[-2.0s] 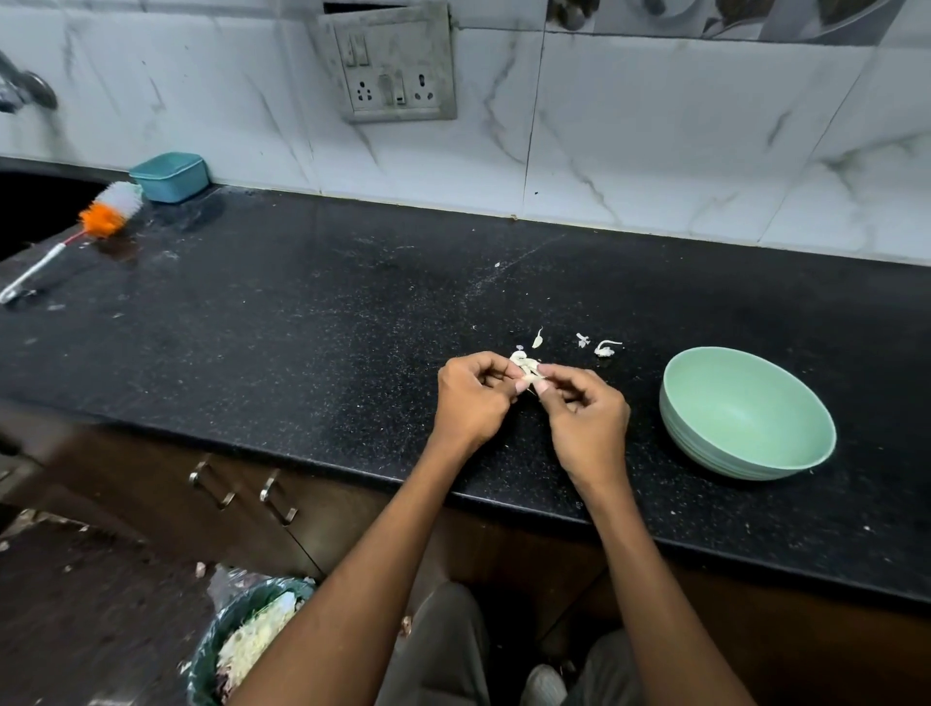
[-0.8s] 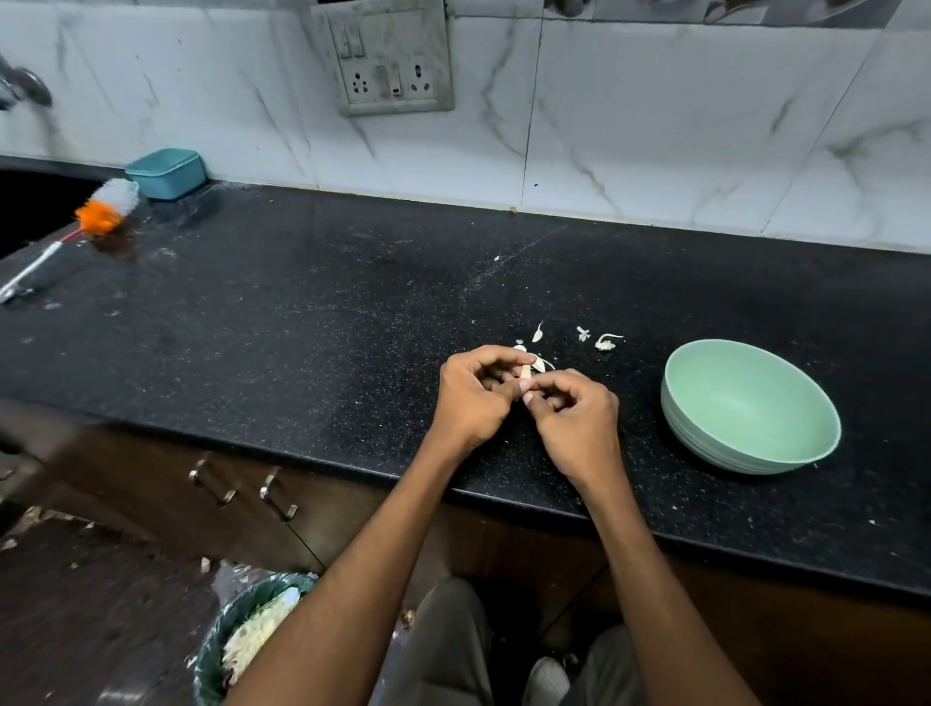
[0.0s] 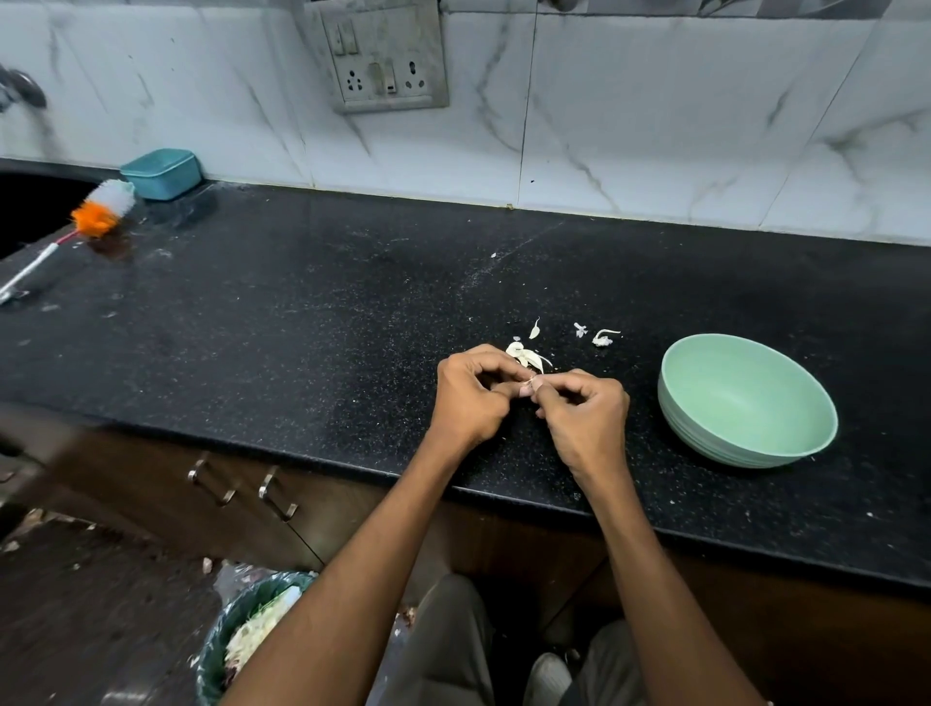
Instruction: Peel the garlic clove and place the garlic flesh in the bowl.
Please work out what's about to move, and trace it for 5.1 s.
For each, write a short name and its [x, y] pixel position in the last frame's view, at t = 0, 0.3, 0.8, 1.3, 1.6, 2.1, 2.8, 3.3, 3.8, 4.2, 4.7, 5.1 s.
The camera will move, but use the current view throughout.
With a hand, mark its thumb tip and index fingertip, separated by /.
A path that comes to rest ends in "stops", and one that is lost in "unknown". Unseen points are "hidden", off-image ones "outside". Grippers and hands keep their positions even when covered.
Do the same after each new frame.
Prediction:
left hand: [528, 386]/[529, 376] [529, 386]/[525, 379] [525, 387]/[526, 382] [524, 390]/[526, 383] [517, 399]/[525, 392] [527, 391]/[530, 387] [526, 388]/[521, 377] [539, 388]/[529, 385] [523, 381]/[521, 372] [519, 383]/[520, 376] [515, 381]/[527, 381] [519, 387]/[519, 398]
right hand: [539, 382]/[527, 382] [536, 383]/[527, 383] [536, 385]/[528, 386] [534, 385]/[527, 386] [536, 392]/[528, 399] [543, 388]/[537, 392] [513, 401]/[526, 387] [533, 398]/[538, 402] [528, 385]/[528, 380] [519, 382]/[516, 388] [539, 379]/[524, 386] [543, 382]/[529, 405]

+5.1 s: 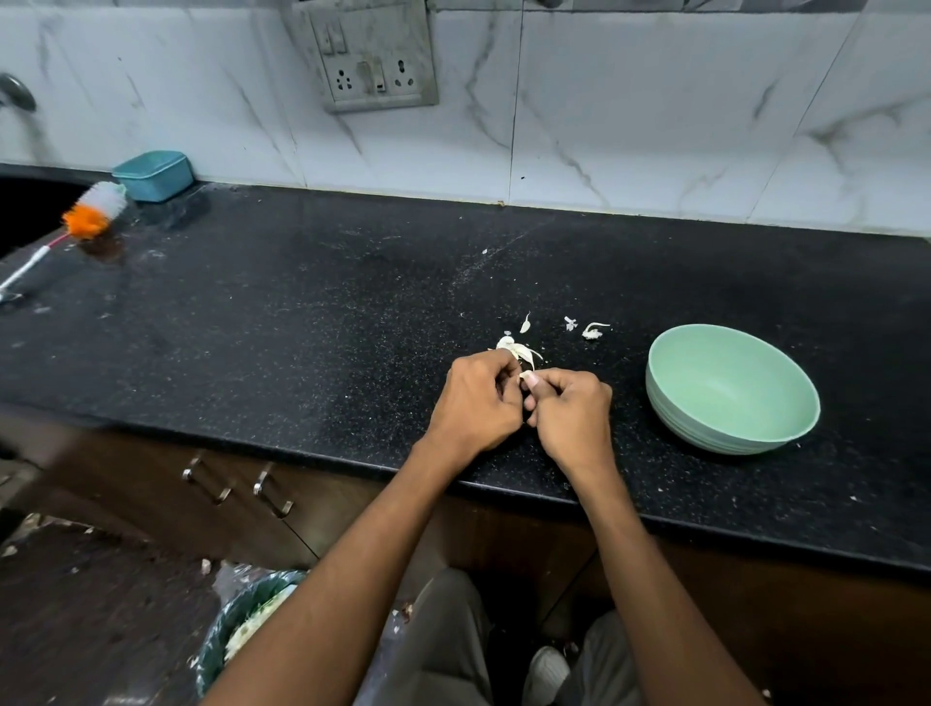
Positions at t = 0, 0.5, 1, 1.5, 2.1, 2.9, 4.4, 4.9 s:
left hand: [510, 380]/[510, 391] [521, 383]/[506, 397] [515, 389]/[491, 407] [504, 377]/[492, 396] [505, 370]/[490, 394] [513, 365]/[514, 379] stops
right hand: [533, 374]/[520, 397] [529, 381]/[530, 414] [524, 388]/[518, 414] [523, 382]/[514, 395] [517, 391]/[509, 386] [516, 392]/[528, 374] [523, 390]/[527, 380] [537, 378]/[530, 378]

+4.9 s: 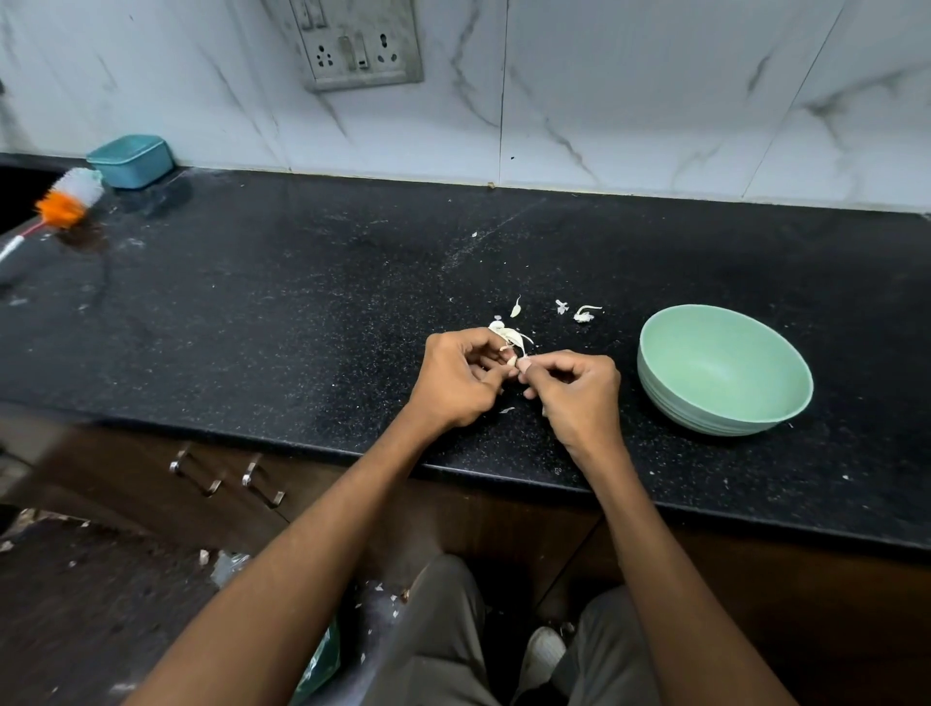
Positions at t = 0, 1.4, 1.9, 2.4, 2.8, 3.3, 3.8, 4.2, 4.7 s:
white piece of garlic skin: hidden hidden hidden [526, 362] [534, 358] [550, 352] stops
right hand: [527, 362]/[520, 363] [527, 367]/[525, 367] [521, 367]/[524, 370] [532, 364]/[530, 361] [541, 358]/[538, 357] [546, 347]/[550, 354] [569, 360]/[560, 347] [529, 361]/[522, 356] [523, 369]/[521, 375]

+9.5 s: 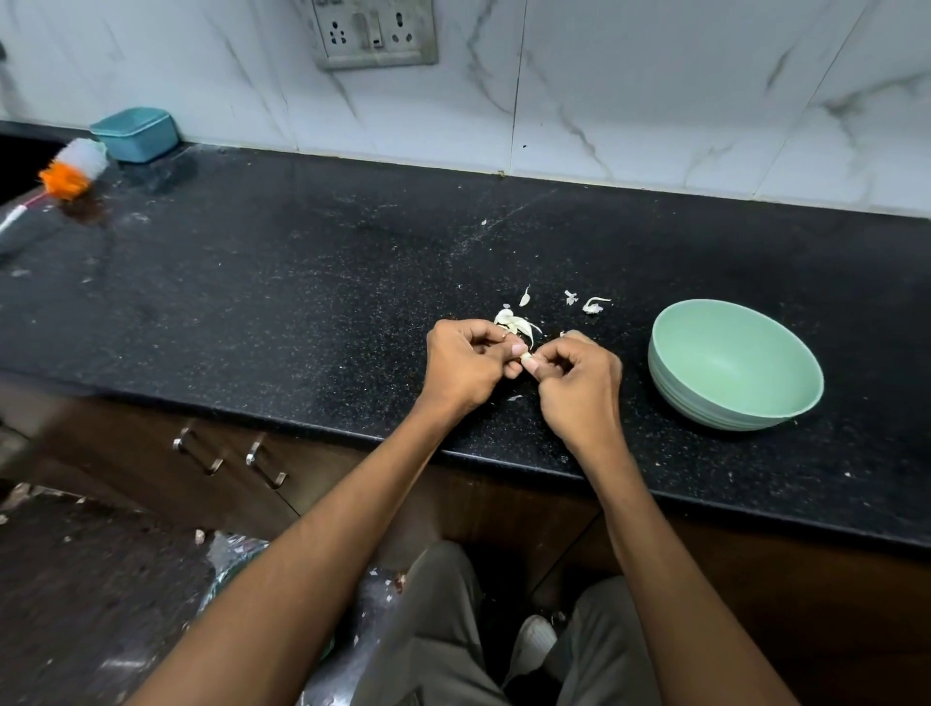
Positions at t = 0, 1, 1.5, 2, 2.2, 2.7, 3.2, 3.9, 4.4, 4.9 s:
left hand: [513, 347]/[516, 349] [519, 357]/[516, 352] [526, 382]/[524, 372] [523, 363]/[514, 345] [519, 360]/[515, 344] [512, 352]/[515, 341] [511, 355]/[516, 340] [515, 360]/[513, 342] [518, 350]/[509, 344] [517, 347]/[507, 343]
right hand: [528, 361]/[534, 373] [537, 369]/[538, 372] [545, 363]/[542, 366] [549, 349]/[549, 361] [563, 348]/[555, 366] [571, 366]/[557, 335] [562, 364]/[555, 341] [548, 355]/[550, 354] [559, 364]/[570, 375] [548, 356]/[539, 356]

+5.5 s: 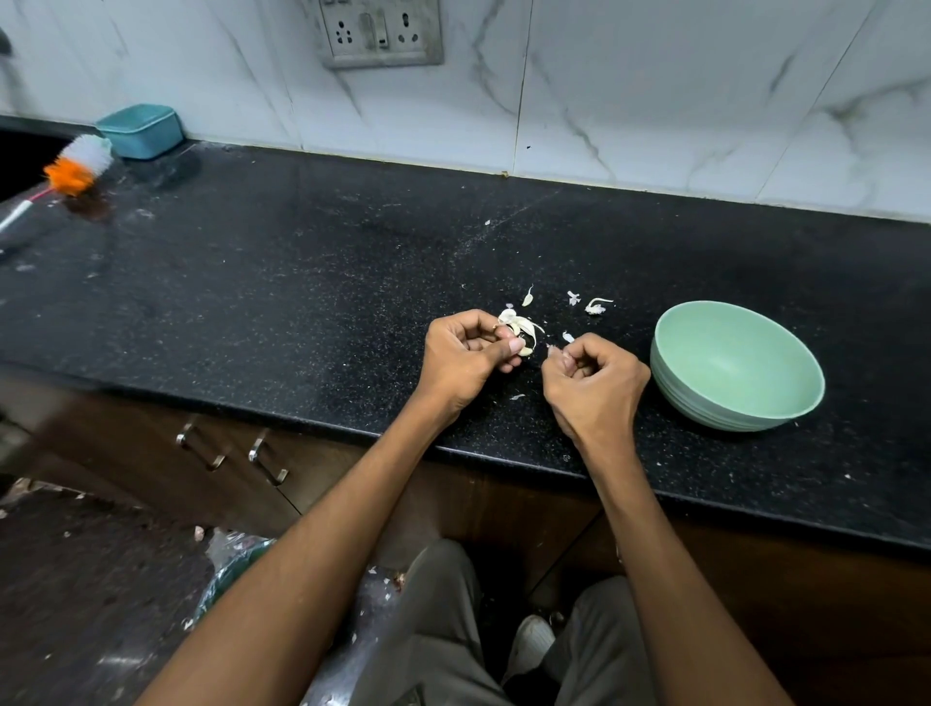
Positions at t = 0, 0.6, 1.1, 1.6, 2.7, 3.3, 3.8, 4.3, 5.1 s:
left hand: [518, 345]/[507, 343] [519, 344]/[508, 346] [524, 357]/[520, 347] [523, 364]/[524, 353] [526, 366]/[525, 350] [518, 359]/[520, 345] stops
right hand: [553, 355]/[560, 374] [528, 360]/[528, 353] [535, 357]/[526, 351] [535, 363]/[530, 367] [542, 358]/[532, 362] [557, 337]/[552, 364] [561, 349]/[558, 339] [554, 348]/[554, 354] [535, 363]/[543, 329]

